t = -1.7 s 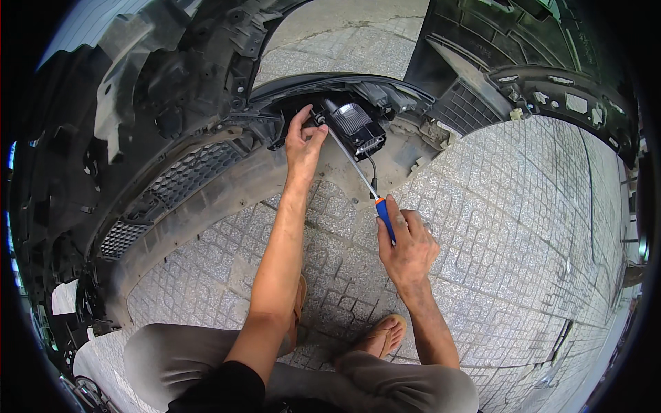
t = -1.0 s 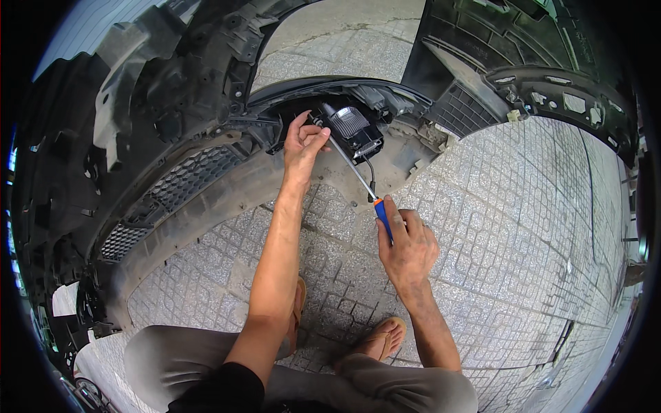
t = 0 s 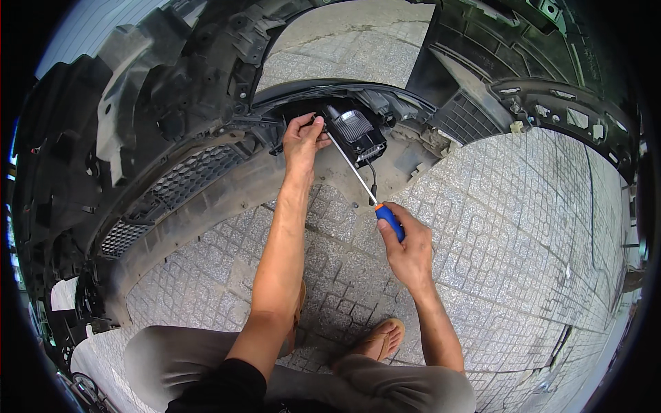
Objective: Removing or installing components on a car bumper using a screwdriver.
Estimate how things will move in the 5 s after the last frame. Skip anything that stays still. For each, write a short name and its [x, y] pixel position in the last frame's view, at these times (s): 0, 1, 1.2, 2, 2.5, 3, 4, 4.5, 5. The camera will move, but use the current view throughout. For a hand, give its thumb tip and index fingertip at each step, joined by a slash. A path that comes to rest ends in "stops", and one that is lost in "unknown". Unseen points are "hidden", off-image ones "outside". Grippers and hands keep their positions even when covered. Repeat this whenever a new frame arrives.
blue-handled screwdriver: [372, 196] [386, 187] [385, 179] [263, 245] [202, 277] [149, 333] [109, 335] [115, 333] [115, 333]
left hand: [320, 118]/[316, 116] [343, 110]/[334, 109] [334, 109]/[325, 109] [264, 289]/[261, 263] [207, 353]/[207, 327] [166, 360]/[176, 344] [119, 350]/[116, 350] stops
right hand: [383, 222]/[389, 200] [387, 211]/[393, 188] [397, 194]/[392, 185] [394, 258]/[390, 251] [212, 291]/[217, 286] [148, 342]/[153, 338] [98, 300]/[104, 305] stops

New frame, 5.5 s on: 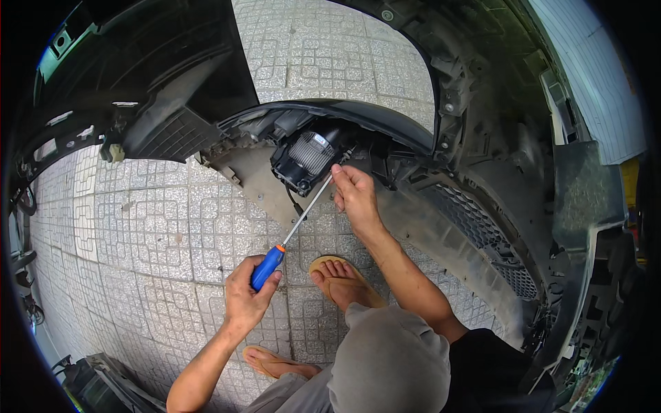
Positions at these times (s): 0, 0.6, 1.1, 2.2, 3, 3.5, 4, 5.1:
left hand: [278, 274]/[268, 264] [275, 271]/[264, 259] [274, 270]/[262, 259] [260, 256]/[275, 268] [266, 247]/[269, 272] [281, 261]/[263, 266] [274, 259]/[272, 271] [284, 266]/[268, 259]
right hand: [335, 166]/[330, 186] [337, 165]/[334, 184] [338, 165]/[334, 186] [333, 165]/[328, 188] [313, 188]/[312, 204] [312, 187]/[314, 202] [315, 185]/[316, 198] [321, 190]/[320, 204]

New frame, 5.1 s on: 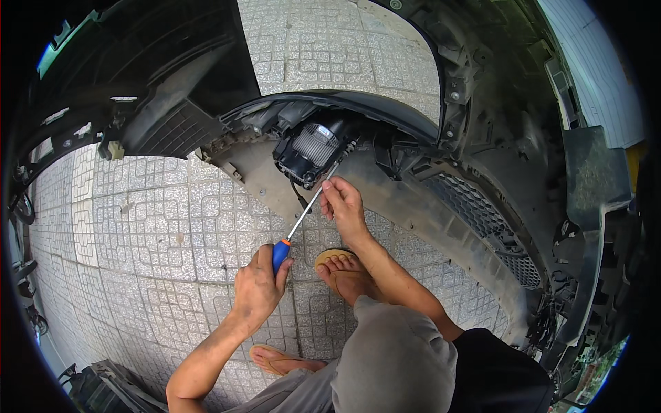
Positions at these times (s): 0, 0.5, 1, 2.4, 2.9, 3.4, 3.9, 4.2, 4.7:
blue-handled screwdriver: [292, 231] [291, 225] [290, 227] [296, 261] stops
left hand: [289, 261]/[272, 254] [289, 253]/[270, 237] [282, 246]/[286, 263] [281, 174]/[270, 168] [298, 134]/[299, 165] [297, 135]/[306, 165] [296, 135]/[306, 164] [295, 134]/[306, 162] [292, 141]/[295, 161]
right hand: [325, 182]/[323, 196] [327, 177]/[322, 189] [320, 180]/[319, 191] [313, 154]/[304, 149] [362, 136]/[319, 154] [365, 128]/[329, 160] [361, 127]/[338, 152] [358, 126]/[338, 150] [357, 165]/[331, 174]

